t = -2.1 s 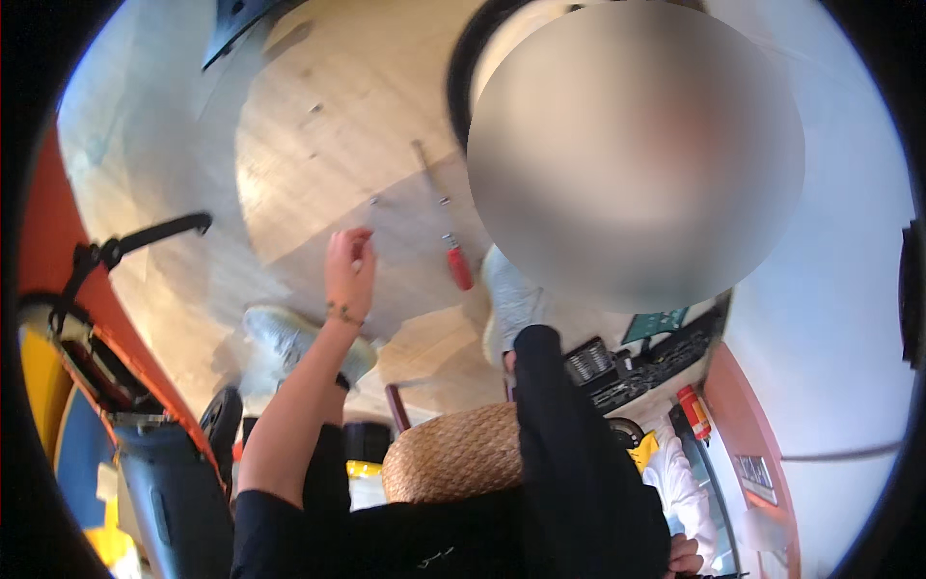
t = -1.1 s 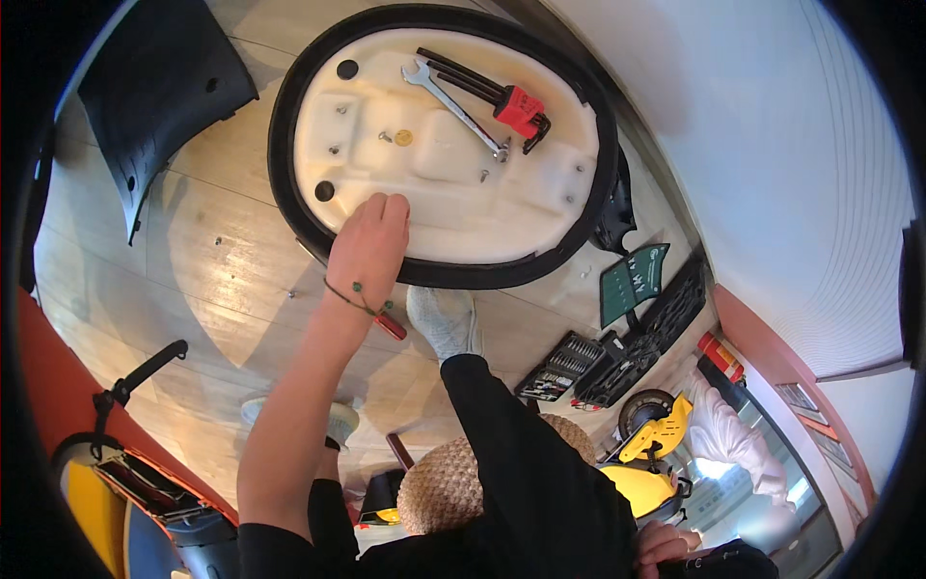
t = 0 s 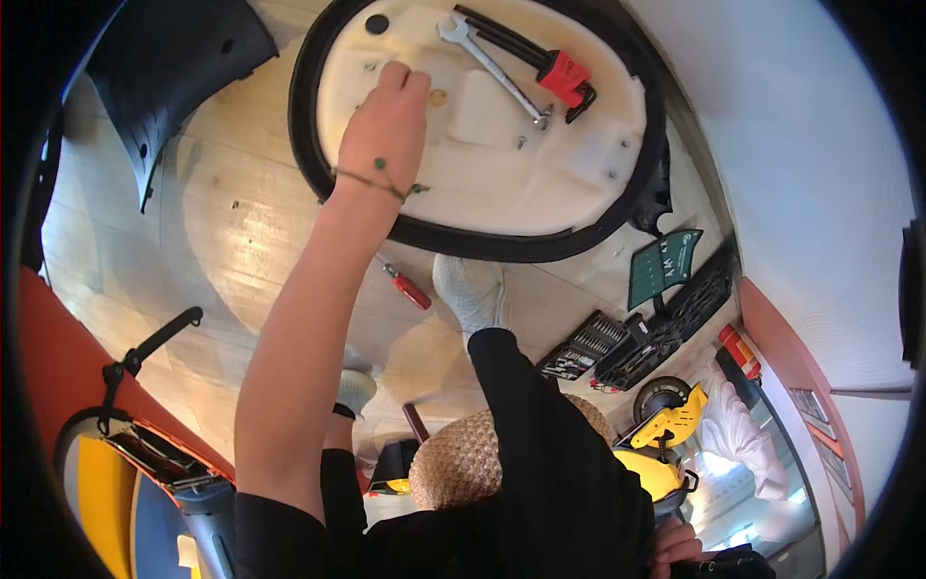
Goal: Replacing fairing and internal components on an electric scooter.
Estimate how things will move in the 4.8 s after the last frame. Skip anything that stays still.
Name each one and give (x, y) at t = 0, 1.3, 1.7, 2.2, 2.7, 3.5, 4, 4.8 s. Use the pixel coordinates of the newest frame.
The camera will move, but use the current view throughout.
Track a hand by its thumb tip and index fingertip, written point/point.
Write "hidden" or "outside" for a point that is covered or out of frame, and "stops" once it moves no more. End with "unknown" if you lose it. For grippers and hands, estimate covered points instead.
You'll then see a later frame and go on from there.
left hand: (420, 105)/(425, 86) outside/(451, 574) outside (436, 575)/(436, 571) outside outside outside outside
right hand: outside/(677, 557) outside/(502, 578) outside unknown

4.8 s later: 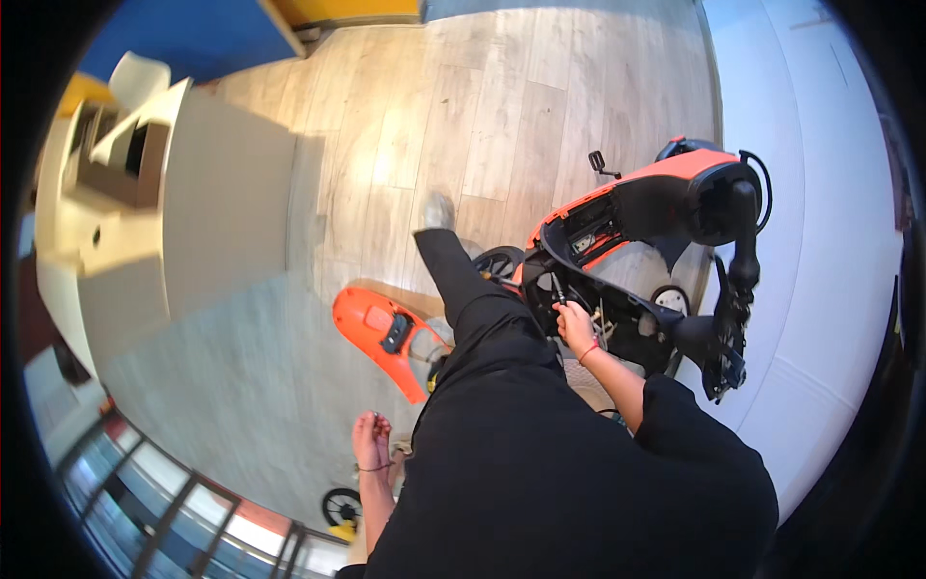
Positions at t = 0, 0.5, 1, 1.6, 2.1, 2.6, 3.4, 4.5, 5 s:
black-handled ratchet screwdriver: (561, 298) (509, 221) (432, 267) (447, 176) (504, 169) (477, 223) (495, 221) (496, 217) (508, 220)
left hand: (369, 414)/(372, 413) (342, 159)/(340, 163) (436, 60)/(434, 64) (528, 119)/(525, 123) (549, 150)/(546, 147) (507, 204)/(505, 203) (529, 229)/(523, 228) (521, 232)/(515, 232) (527, 238)/(520, 240)
right hand: (561, 305)/(554, 309) (507, 227)/(500, 234) (420, 259)/(421, 258) (428, 167)/(438, 181) (496, 158)/(496, 164) (465, 218)/(471, 224) (482, 215)/(488, 225) (482, 207)/(490, 218) (502, 207)/(504, 218)

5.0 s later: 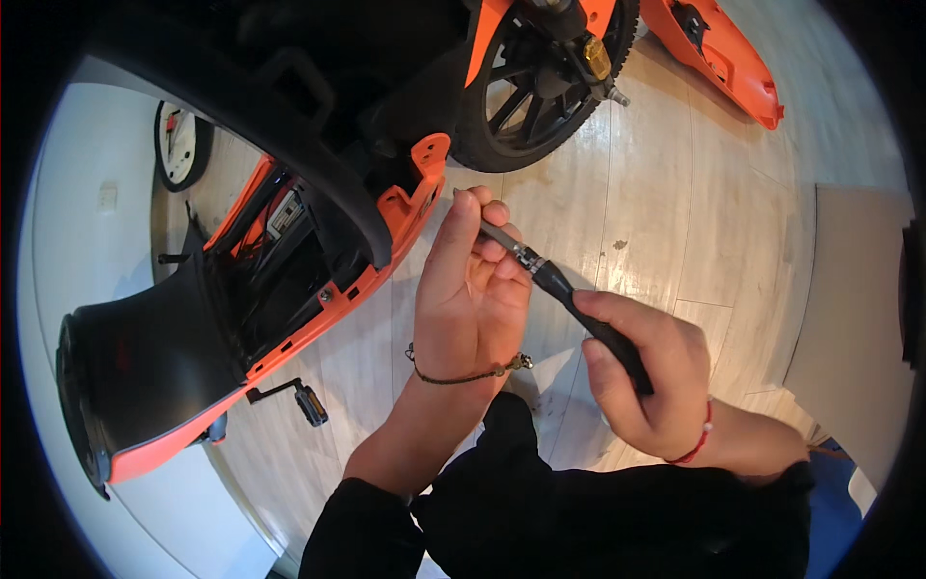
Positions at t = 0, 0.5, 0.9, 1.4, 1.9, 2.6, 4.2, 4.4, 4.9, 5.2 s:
black-handled ratchet screwdriver: (561, 289) (541, 271) (530, 265) (519, 267) (513, 265) (497, 270) (490, 275) (494, 277) (486, 284) (496, 289)
small silver screw: (460, 194) (450, 177) (441, 169) (434, 171) (430, 169) (426, 170) (427, 167) (427, 165) (420, 174) (421, 179)
left hand: (458, 203)/(485, 190) (434, 186)/(469, 162) (429, 184)/(461, 154) (428, 185)/(453, 152) (429, 188)/(441, 144) (438, 226)/(482, 198) (428, 216)/(473, 211) (439, 240)/(493, 228) (461, 259)/(521, 269) (479, 265)/(513, 279)
right hand: (592, 349)/(592, 304) (563, 327)/(571, 286) (552, 323)/(562, 280) (539, 326)/(554, 284) (531, 324)/(544, 279) (510, 343)/(531, 292) (503, 420)/(523, 299) (541, 414)/(552, 286) (549, 367)/(517, 311) (524, 383)/(540, 327)

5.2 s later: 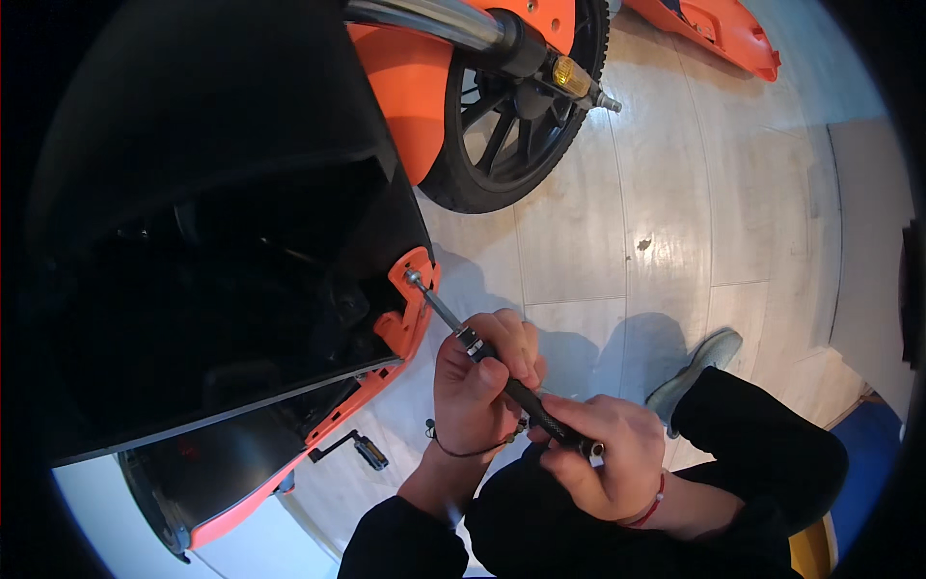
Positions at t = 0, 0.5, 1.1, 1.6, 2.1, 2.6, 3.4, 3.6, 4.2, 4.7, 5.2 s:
black-handled ratchet screwdriver: (503, 376) (485, 377) (504, 368) (505, 361) (507, 367) (509, 364) (503, 372) (501, 367) (500, 370) (500, 373) (488, 368)
left hand: (478, 370)/(520, 361) (465, 383)/(505, 371) (479, 371)/(518, 365) (473, 363)/(521, 353) (476, 356)/(519, 352) (475, 351)/(520, 346) (469, 338)/(503, 348) (476, 329)/(514, 337) (468, 339)/(512, 339) (440, 350)/(503, 359) (440, 335)/(484, 352)
right hand: (541, 455)/(553, 400) (530, 495)/(558, 403) (577, 449)/(565, 390) (560, 447)/(579, 388) (587, 446)/(540, 451) (612, 397)/(537, 391) (538, 462)/(537, 389) (585, 388)/(509, 399) (604, 403)/(538, 388) (566, 430)/(561, 381) (539, 458)/(519, 395)

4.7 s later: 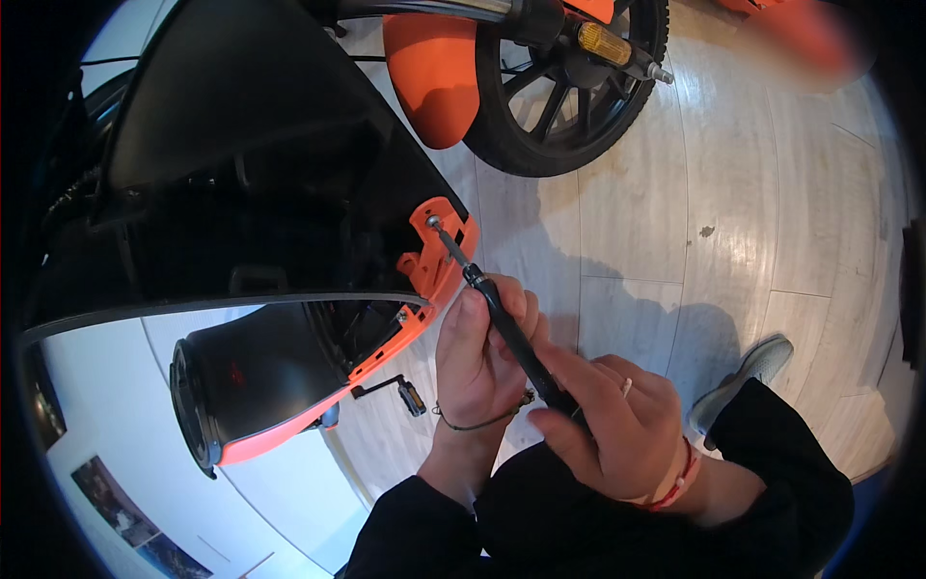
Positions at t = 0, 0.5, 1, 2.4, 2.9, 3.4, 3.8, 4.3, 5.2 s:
black-handled ratchet screwdriver: (505, 323) (496, 316) (509, 311) (511, 311) (502, 331) (510, 307) (512, 301) (505, 315) (507, 322)
left hand: (453, 293)/(512, 312) (457, 281)/(499, 303) (458, 289)/(515, 301) (468, 271)/(513, 275) (460, 266)/(490, 284) (476, 279)/(504, 295) (484, 267)/(503, 293) (472, 297)/(506, 297) (478, 289)/(510, 290)
right hand: (560, 393)/(564, 343) (526, 414)/(519, 348) (573, 408)/(545, 344) (595, 343)/(531, 322) (550, 395)/(524, 347) (548, 395)/(528, 349) (549, 384)/(541, 337) (534, 399)/(545, 340) (566, 375)/(525, 346)

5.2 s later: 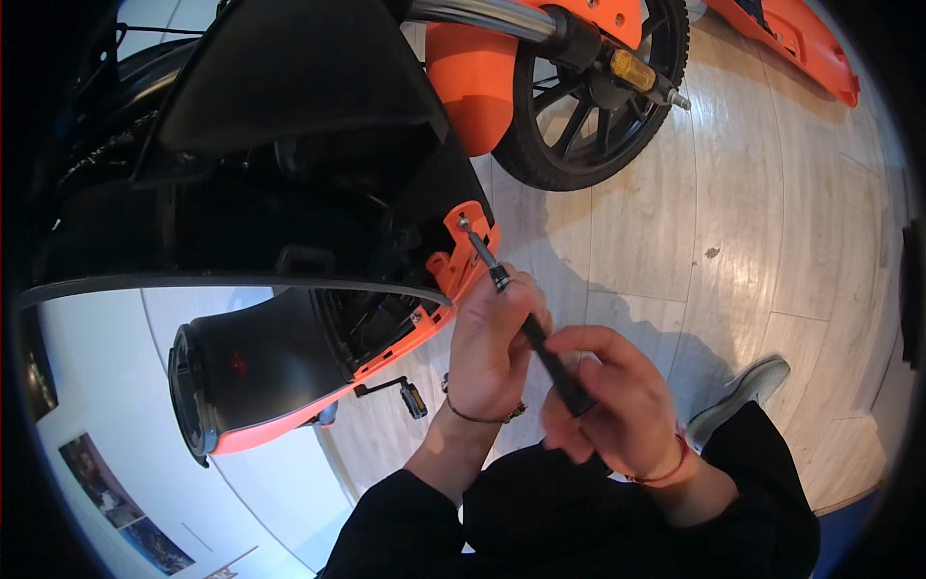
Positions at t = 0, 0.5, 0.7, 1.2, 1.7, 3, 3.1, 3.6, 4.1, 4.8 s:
black-handled ratchet screwdriver: (528, 324) (525, 321) (526, 325) (530, 321) (541, 310) outside outside outside (580, 23) (472, 29)
small silver screw: hidden hidden hidden hidden hidden hidden hidden (326, 220) (286, 273) (260, 206)
left hand: (502, 291)/(532, 295) (490, 304)/(535, 310) (498, 296)/(531, 302) (505, 302)/(533, 307) (524, 306)/(547, 309) (674, 278)/(679, 233) (627, 235)/(629, 180) (276, 262)/(331, 203) (250, 307)/(290, 249) (247, 249)/(270, 160)
right hand: (582, 377)/(543, 348) (542, 416)/(565, 357) (556, 407)/(555, 345) (556, 412)/(561, 338) (612, 347)/(560, 332) unknown

